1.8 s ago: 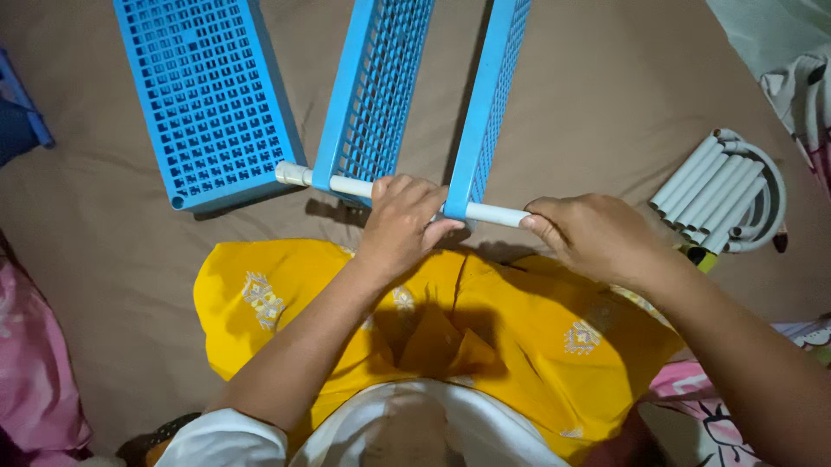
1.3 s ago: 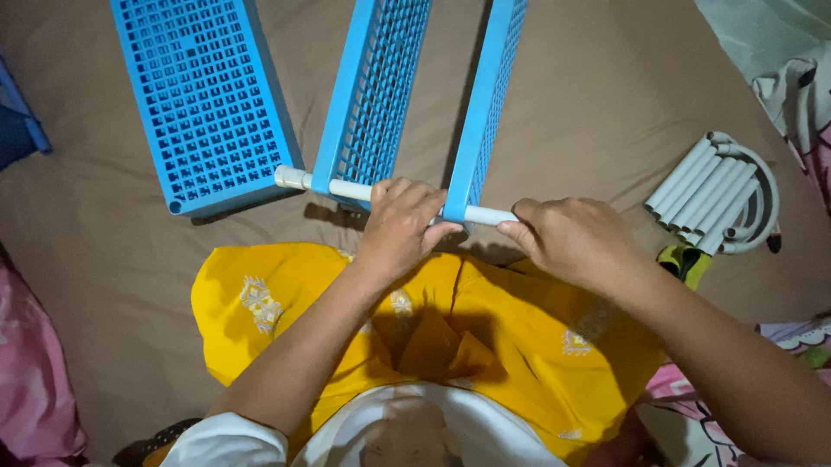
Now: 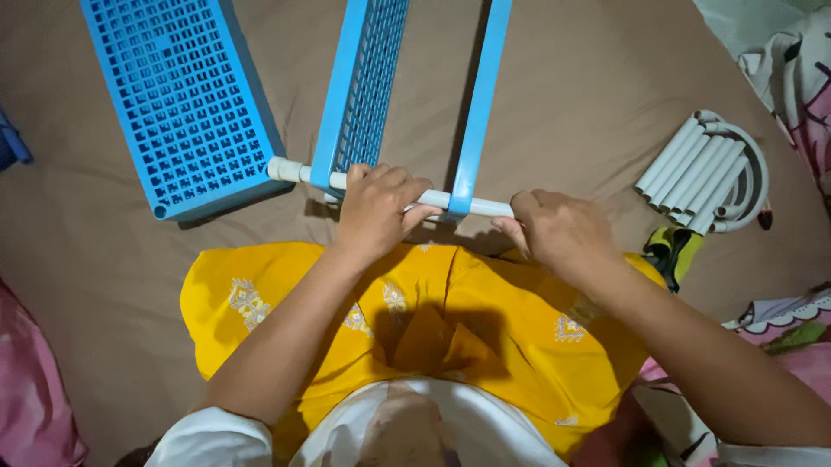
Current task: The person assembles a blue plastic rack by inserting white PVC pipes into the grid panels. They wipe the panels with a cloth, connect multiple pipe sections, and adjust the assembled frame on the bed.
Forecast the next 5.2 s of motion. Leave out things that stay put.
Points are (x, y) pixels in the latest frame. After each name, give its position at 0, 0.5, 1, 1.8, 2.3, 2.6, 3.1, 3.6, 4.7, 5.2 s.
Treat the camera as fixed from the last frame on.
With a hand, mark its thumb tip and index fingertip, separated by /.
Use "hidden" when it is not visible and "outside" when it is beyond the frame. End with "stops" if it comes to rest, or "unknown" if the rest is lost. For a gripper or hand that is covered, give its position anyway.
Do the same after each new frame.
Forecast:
blue plastic rack frame: (413, 97) (417, 81) (432, 45) (411, 54) (412, 25) (412, 8) (444, 15) stops
white PVC pipe: (539, 214) (560, 188) (335, 117) (296, 167) (313, 164) (303, 165) (248, 98) stops
white PVC pipe: hidden hidden hidden hidden hidden hidden hidden (716, 159) (612, 129) (578, 137)
left hand: (436, 213)/(428, 193) (435, 202)/(419, 179) (374, 170)/(381, 163) (363, 162)/(353, 139) (388, 212)/(379, 207) (391, 184)/(385, 169) (381, 165)/(381, 158) (515, 172)/(521, 175) (594, 154)/(591, 141) (584, 133)/(577, 122)
right hand: (496, 224)/(526, 216) (554, 230)/(567, 210) (532, 122)/(507, 121) (521, 136)/(493, 133) (523, 115)/(494, 126) (488, 109)/(479, 122) (511, 113)/(497, 121) (665, 179)/(673, 180) (623, 192)/(618, 182) (602, 187)/(600, 156)

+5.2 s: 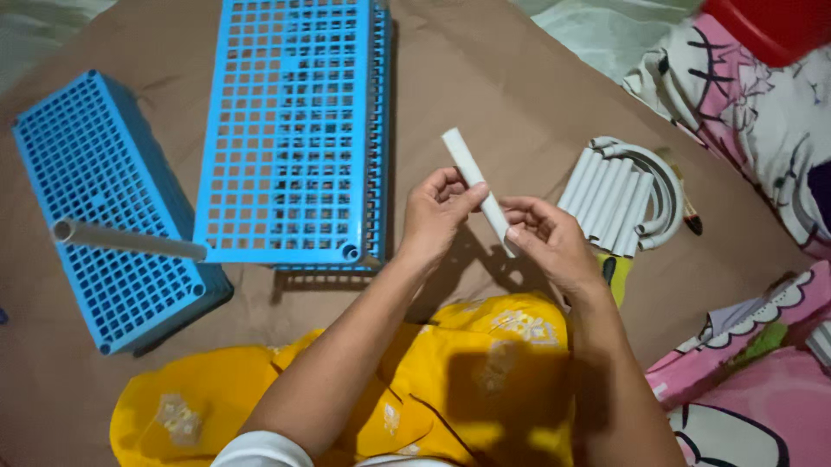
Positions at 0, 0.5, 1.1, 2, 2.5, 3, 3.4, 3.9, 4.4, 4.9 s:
blue plastic rack frame: (296, 130) (311, 154) (313, 154) (316, 160) (318, 154) (319, 139) (320, 136) (313, 120) (326, 95) (355, 116)
white PVC pipe: (130, 241) (130, 241) (130, 241) (130, 241) (130, 241) (130, 241) (130, 241) (130, 241) (14, 168) (17, 125)
white PVC pipe: (480, 192) (468, 207) (446, 187) (389, 210) (384, 215) (389, 216) (392, 213) (393, 222) (314, 221) (227, 222)
left hand: (480, 189)/(475, 180) (430, 218)/(427, 207) (349, 236)/(350, 233) (350, 234)/(355, 230) (350, 232)/(355, 228) (353, 233)/(354, 228) (353, 233)/(354, 227) (350, 238)/(357, 233) (275, 225)/(283, 206) (207, 227)/(214, 215)
right hand: (508, 233)/(503, 205) (483, 214)/(479, 197) (452, 181)/(449, 173) (374, 225)/(371, 207) (368, 238)/(364, 216) (372, 240)/(369, 220) (370, 241)/(370, 216) (416, 219)/(403, 186) (373, 124)/(365, 113) (447, 114)/(447, 143)

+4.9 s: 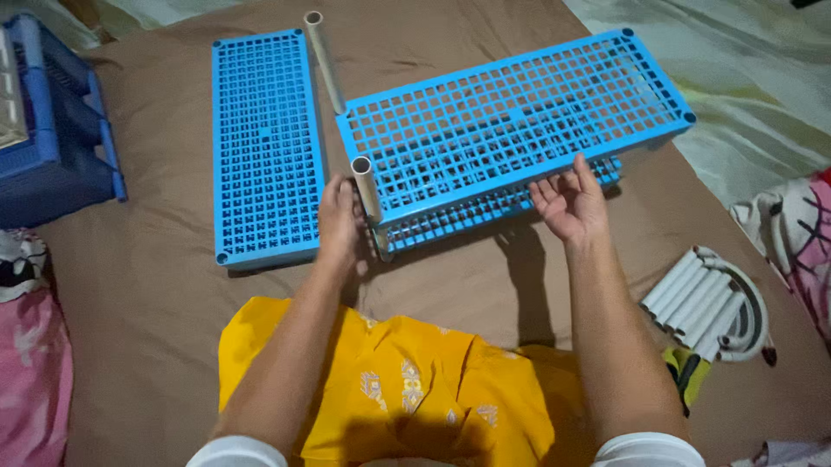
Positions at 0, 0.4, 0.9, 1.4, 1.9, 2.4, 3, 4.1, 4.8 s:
blue plastic rack frame: (509, 136) (527, 147) (517, 150) (501, 144) (502, 142) (496, 138) (503, 129) (498, 127) (499, 145)
white PVC pipe: (326, 65) (343, 37) (363, 27) (379, 19) hidden hidden hidden hidden hidden
white PVC pipe: (367, 191) (340, 166) (318, 130) (306, 98) (311, 52) (357, 24) hidden hidden hidden
left hand: (347, 190)/(352, 182) (433, 243)/(429, 234) (428, 180)/(437, 181) (457, 186)/(453, 187) (476, 185)/(469, 173) (517, 235)/(456, 199) (452, 247)/(426, 184) (430, 203)/(411, 169) (498, 222)/(492, 181)
right hand: (581, 159)/(570, 183) (548, 180)/(550, 171) (562, 189)/(563, 183) (674, 172)/(677, 173) (660, 204)/(653, 214) (657, 200)/(683, 200) (575, 205)/(571, 217) (557, 205)/(560, 197) (548, 237)/(554, 209)

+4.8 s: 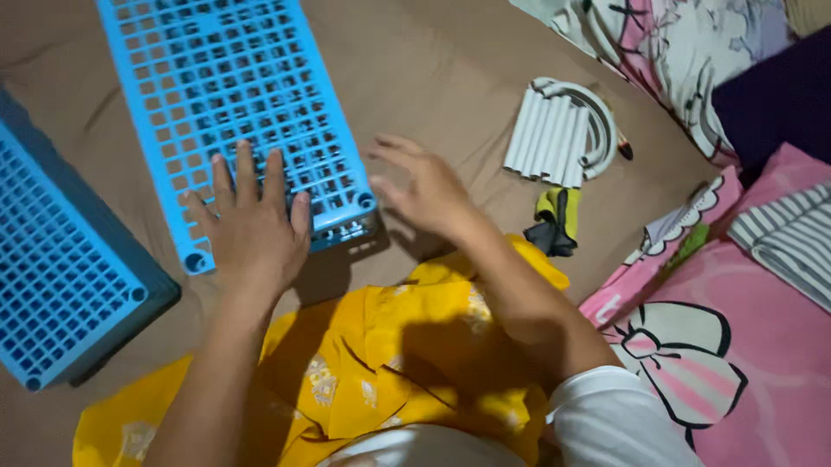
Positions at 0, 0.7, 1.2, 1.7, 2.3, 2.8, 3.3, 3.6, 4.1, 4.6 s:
blue plastic rack frame: (240, 110) (222, 142) stops
white PVC pipe: hidden (565, 137) (549, 142) (425, 171) (484, 104) (378, 250) (389, 220) (385, 220) (374, 227) (451, 145)
white PVC pipe: hidden (552, 136) (539, 141) (423, 190) (402, 193) stops
left hand: (312, 197)/(279, 150) (444, 226)/(439, 202) (440, 231)/(436, 208) (418, 224)/(409, 203) (387, 278)/(389, 254) (328, 273)/(320, 244) (342, 274)/(337, 247) (339, 272)/(335, 246) (346, 248)/(329, 219) (326, 229)/(324, 156)
right hand: (378, 186)/(371, 151) (518, 166)/(546, 156) (519, 170)/(546, 160) (426, 200)/(431, 198) (494, 139)/(495, 126) (417, 250)/(405, 236) (384, 235)/(378, 213) (386, 229)/(374, 208) (404, 239)/(390, 211) (408, 190)/(411, 164)

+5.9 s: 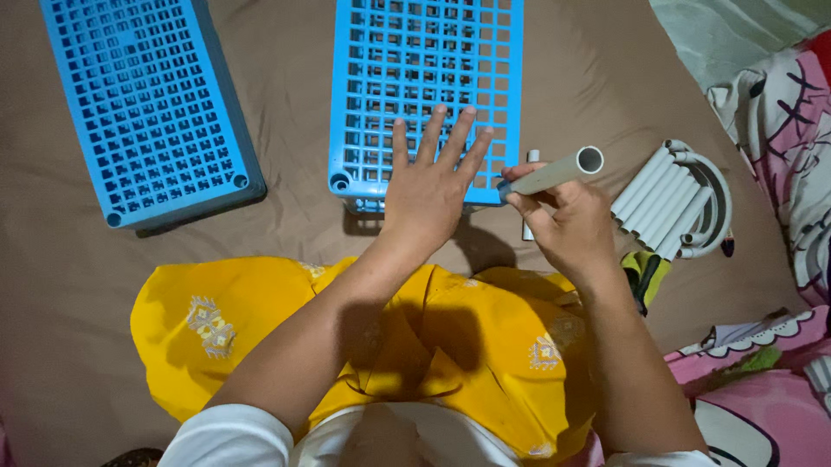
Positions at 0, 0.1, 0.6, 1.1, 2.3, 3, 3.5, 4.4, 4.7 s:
blue plastic rack frame: (426, 97) (425, 96) (425, 93) (428, 95) (436, 46) (440, 47) (438, 63) (458, 61) (470, 66)
white PVC pipe: (552, 173) (553, 172) (554, 174) (559, 176) (561, 179) (561, 179) (561, 179) (590, 194) (604, 198)
white PVC pipe: (530, 195) (530, 195) (530, 195) (530, 195) (536, 185) (654, 160) (418, 244) (510, 130) (509, 132)
left hand: (450, 179)/(487, 128) (450, 180)/(486, 129) (451, 181)/(486, 129) (456, 179)/(488, 129) (457, 207)/(491, 133) (352, 158)/(335, 121) (359, 223)/(365, 199) (394, 195)/(377, 145) (414, 197)/(399, 144)
right hand: (510, 197)/(515, 174) (505, 193)/(513, 170) (509, 195)/(517, 172) (509, 197)/(514, 174) (523, 200)/(523, 192) (657, 223)/(678, 170) (451, 263)/(433, 241) (486, 134)/(479, 128) (481, 140)/(476, 133)

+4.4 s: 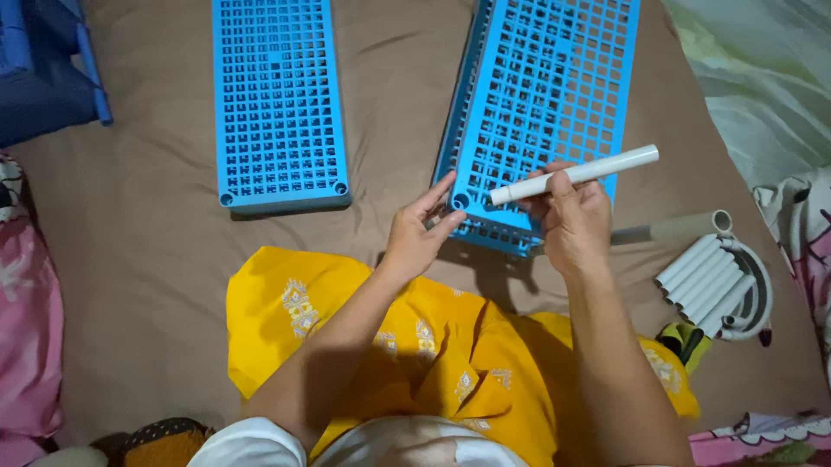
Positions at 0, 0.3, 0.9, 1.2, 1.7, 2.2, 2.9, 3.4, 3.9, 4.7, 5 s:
blue plastic rack frame: (543, 110) (554, 116) (547, 112) (533, 104) (535, 105) (536, 94) (538, 87) (538, 91) (531, 95) (526, 104) (480, 99)
white PVC pipe: (669, 230) (687, 233) (660, 223) (660, 223) (660, 223) (660, 223) (660, 223) (660, 223) (630, 227) (360, 135) (323, 128)
white PVC pipe: (574, 175) (574, 177) (535, 181) (481, 181) (471, 184) (464, 189) (455, 187) (450, 191) (424, 184) outside (348, 16)
left hand: (462, 216)/(453, 171) (482, 220)/(477, 173) (476, 218)/(472, 172) (447, 217)/(444, 173) (446, 218)/(442, 180) (443, 220)/(438, 184) (440, 221)/(434, 182) (442, 229)/(424, 218) (466, 228)/(457, 212) (344, 140)/(347, 143) (431, 229)/(408, 190)
right hand: (560, 174)/(552, 169) (556, 178)/(549, 172) (497, 198)/(505, 182) (465, 201)/(462, 173) (448, 202)/(440, 182) (445, 205)/(441, 185) (442, 209)/(437, 184) (553, 292)/(562, 287) (573, 128)/(556, 138) (539, 183)/(530, 182) (705, 273)/(717, 277)

